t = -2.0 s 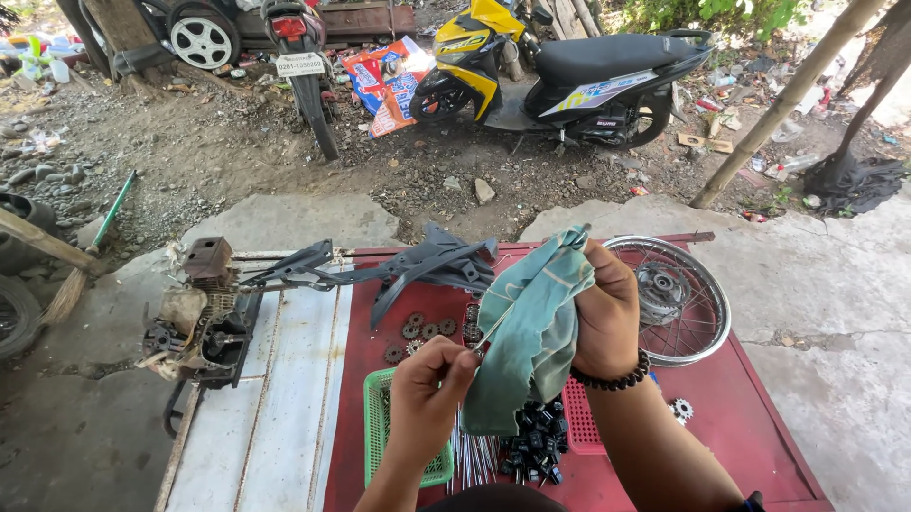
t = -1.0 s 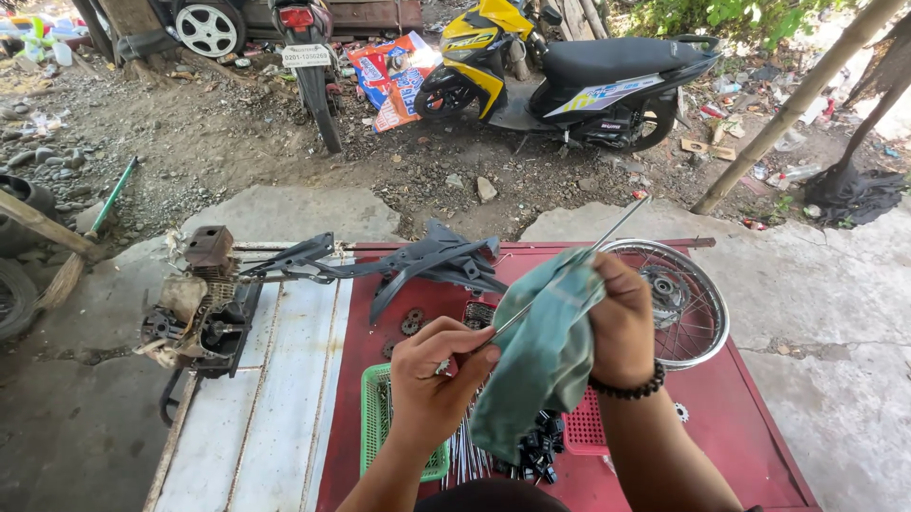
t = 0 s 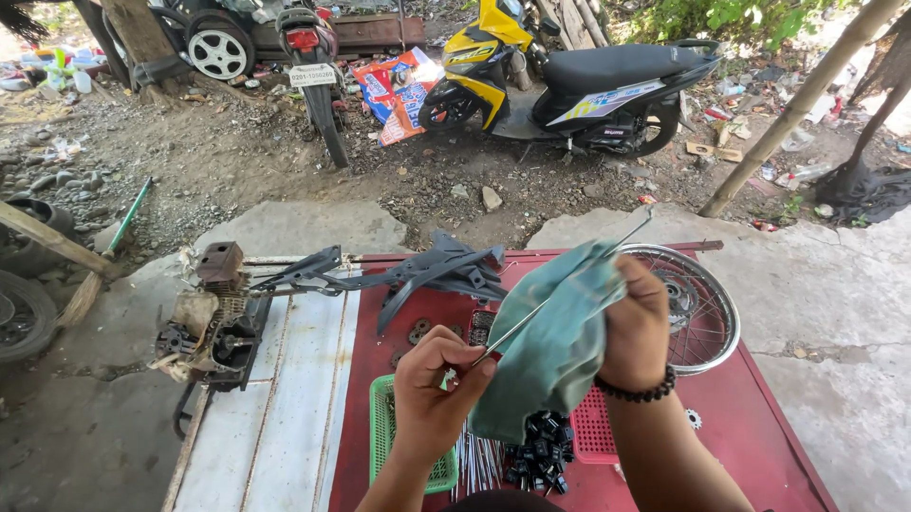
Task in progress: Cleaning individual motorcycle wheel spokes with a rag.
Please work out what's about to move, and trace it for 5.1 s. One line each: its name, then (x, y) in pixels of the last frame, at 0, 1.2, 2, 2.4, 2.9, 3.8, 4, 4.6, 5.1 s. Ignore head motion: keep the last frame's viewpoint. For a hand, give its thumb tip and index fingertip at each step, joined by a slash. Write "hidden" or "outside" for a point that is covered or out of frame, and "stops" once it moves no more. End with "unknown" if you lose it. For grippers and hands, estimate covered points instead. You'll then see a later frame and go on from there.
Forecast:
teal cloth rag: (549, 336) (543, 332) (551, 343) (541, 360) (565, 347) (537, 364) (550, 343) (537, 341) (542, 351)
metal wheel spoke: (558, 292) (545, 301) (552, 304) (551, 306) (556, 310) (540, 316) (547, 309) stops
left hand: (490, 368)/(484, 363) (481, 346)/(479, 378) (489, 360)/(487, 376) (488, 365)/(487, 368) (486, 371)/(485, 358) (486, 370)/(486, 391) (490, 376)/(481, 374) (480, 372)/(476, 368) (473, 362)/(473, 387)
right hand: (595, 285)/(588, 278) (584, 289)/(582, 288) (594, 294)/(585, 282) (570, 318)/(561, 308) (620, 292)/(612, 273) (558, 320)/(552, 317) (599, 289)/(594, 282) (581, 294)/(576, 280) (586, 295)/(579, 283)

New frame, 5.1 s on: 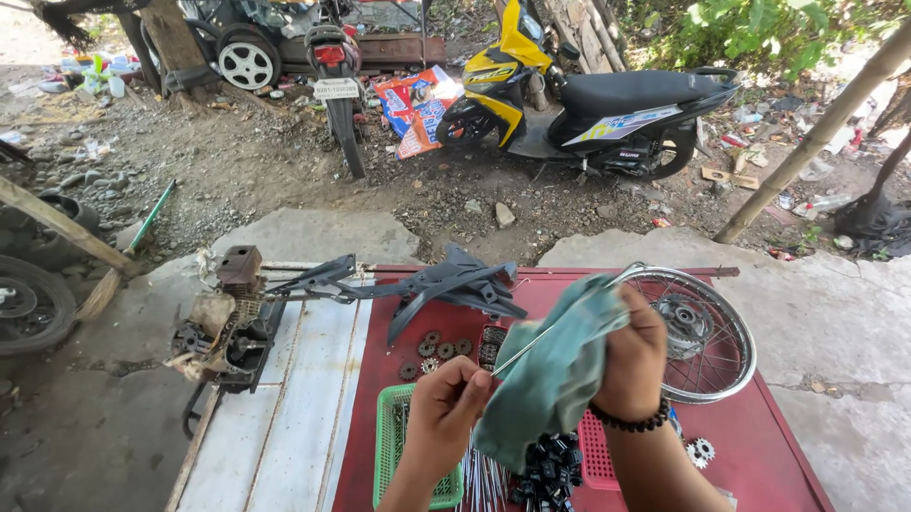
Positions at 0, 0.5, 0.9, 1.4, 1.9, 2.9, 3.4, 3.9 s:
teal cloth rag: (555, 367) (547, 372) (561, 356) (534, 405) (556, 373) (557, 381) (570, 380) (547, 398)
metal wheel spoke: (558, 323) (559, 320) (548, 334) (566, 321) (561, 330) (565, 334) (565, 334) (578, 334)
left hand: (486, 374)/(485, 400) (495, 390)/(484, 381) (496, 390)/(485, 383) (497, 372)/(500, 398) (508, 392)/(500, 386) (505, 387)/(506, 402) (498, 388)/(493, 385) (507, 386)/(504, 403)
right hand: (602, 313)/(595, 301) (584, 324)/(578, 322) (576, 333)/(570, 326) (537, 364)/(521, 355) (613, 311)/(608, 296) (601, 328)/(596, 317) (614, 336)/(607, 321) (569, 366)/(556, 357)

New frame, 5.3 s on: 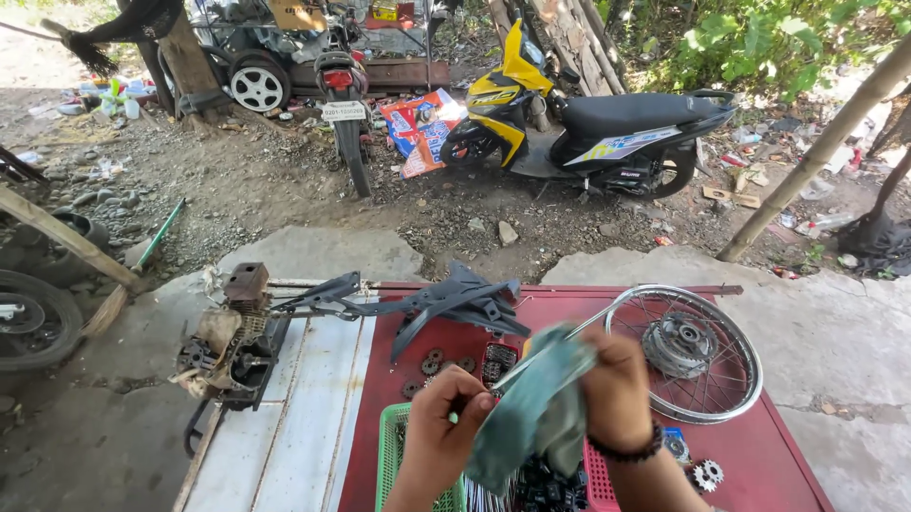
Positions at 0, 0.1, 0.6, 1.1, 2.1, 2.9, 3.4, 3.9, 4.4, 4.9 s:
teal cloth rag: (535, 401) (559, 378) (528, 394) (562, 378) (557, 365) (523, 419) (513, 418) (509, 391) (518, 385) (506, 391)
metal wheel spoke: (548, 350) (539, 348) (540, 338) (549, 346) (553, 338) (553, 329) (530, 330) (504, 337) (444, 367) (423, 422)
left hand: (490, 401)/(483, 406) (479, 399)/(467, 395) (487, 397)/(484, 409) (475, 390)/(479, 410) (495, 390)/(489, 412) (504, 393)/(508, 399) (498, 401)/(501, 388) (488, 381)/(497, 373) (444, 391)/(448, 384) (422, 436)/(425, 435)
right hand: (567, 357)/(558, 341) (616, 325)/(609, 322) (545, 364)/(530, 352) (615, 326)/(607, 309) (606, 315)/(596, 303) (531, 373)/(517, 365) (511, 386)/(497, 375) (509, 364)/(501, 356) (551, 353)/(546, 347) (534, 366)/(533, 370)

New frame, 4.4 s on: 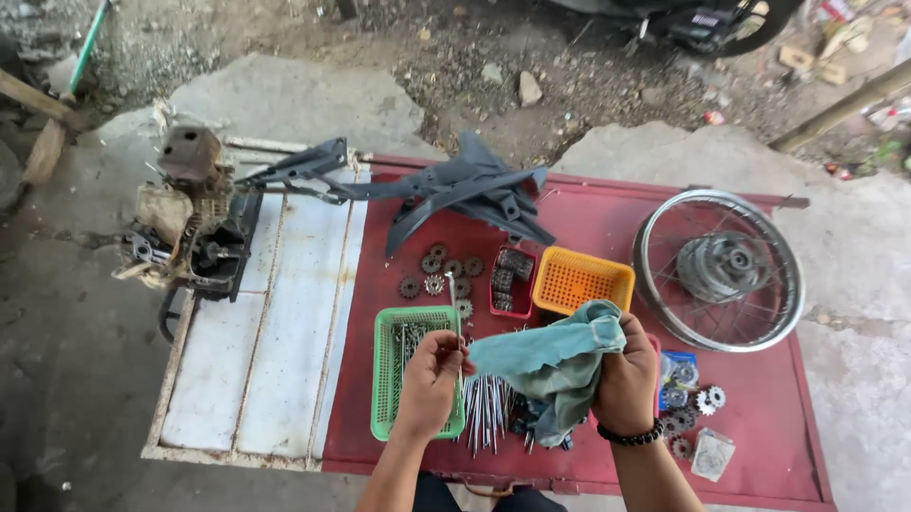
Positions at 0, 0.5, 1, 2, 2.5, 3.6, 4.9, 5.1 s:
teal cloth rag: (555, 363) (526, 339) (532, 347) (525, 347) (536, 316) (589, 325) (578, 331) (585, 344)
metal wheel spoke: (458, 324) (421, 335) hidden hidden hidden hidden hidden hidden
metal wheel spoke: hidden hidden hidden hidden (491, 266) (566, 321) (567, 306) (584, 310)
left hand: (459, 355)/(463, 346) (419, 350)/(423, 348) (431, 344)/(418, 337) (485, 319)/(480, 323) (491, 272)/(496, 268) (508, 378)/(517, 372) (518, 364)/(519, 364) (533, 372)/(537, 369)
right hand: (604, 330)/(597, 318) (565, 314)/(561, 317) (569, 327)/(565, 335) (545, 337)/(548, 336) (565, 297)/(560, 298) (649, 283)/(637, 259) (628, 284)/(608, 263) (626, 298)/(603, 288)

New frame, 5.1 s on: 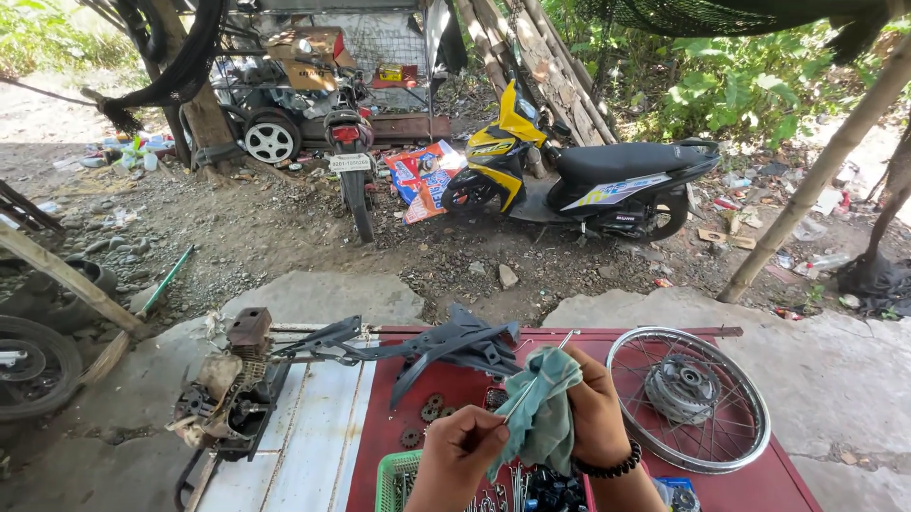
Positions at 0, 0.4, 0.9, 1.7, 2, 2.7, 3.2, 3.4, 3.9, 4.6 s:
teal cloth rag: (538, 408) (536, 401) (538, 402) (522, 423) (526, 417) (526, 423) (515, 421) (531, 409) (523, 423) (530, 421)
left hand: (504, 437)/(507, 435) (486, 416)/(487, 420) (485, 419)/(480, 414) (485, 423)/(486, 429) (469, 412)/(477, 432) (473, 416)/(473, 436) (480, 424)/(467, 420) (479, 426)/(468, 443) (465, 414)/(471, 435) (469, 417)/(472, 414)
right hand: (558, 369)/(541, 363) (570, 360)/(557, 354) (568, 367)/(559, 362) (542, 386)/(534, 385) (556, 379)/(544, 363) (558, 377)/(546, 373) (546, 375)/(533, 364) (577, 363)/(568, 341) (546, 385)/(534, 378) (560, 373)/(554, 369)

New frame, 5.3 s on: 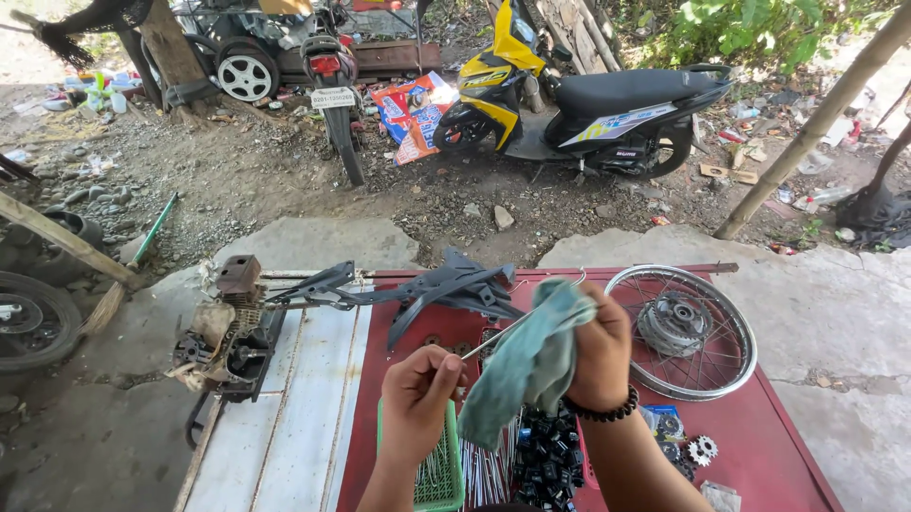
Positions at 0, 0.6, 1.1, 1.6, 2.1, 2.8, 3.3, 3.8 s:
teal cloth rag: (530, 358) (511, 365) (512, 349) (525, 346) (516, 355) (520, 355) (529, 357) (507, 368)
metal wheel spoke: (515, 323) (524, 314) (517, 304) (518, 306) (524, 310) stops
left hand: (456, 361)/(461, 380) (465, 363)/(462, 361) (461, 343)/(472, 363) (461, 350)/(461, 348) (466, 353)/(464, 356) (482, 355)/(474, 354) (473, 355)/(468, 351) (469, 356)/(474, 370)
right hand: (569, 312)/(561, 298) (543, 322)/(536, 317) (540, 309)/(534, 290) (575, 295)/(570, 276) (553, 318)/(551, 315) (554, 313)/(552, 310) (569, 310)/(561, 303) (521, 338)/(510, 331)

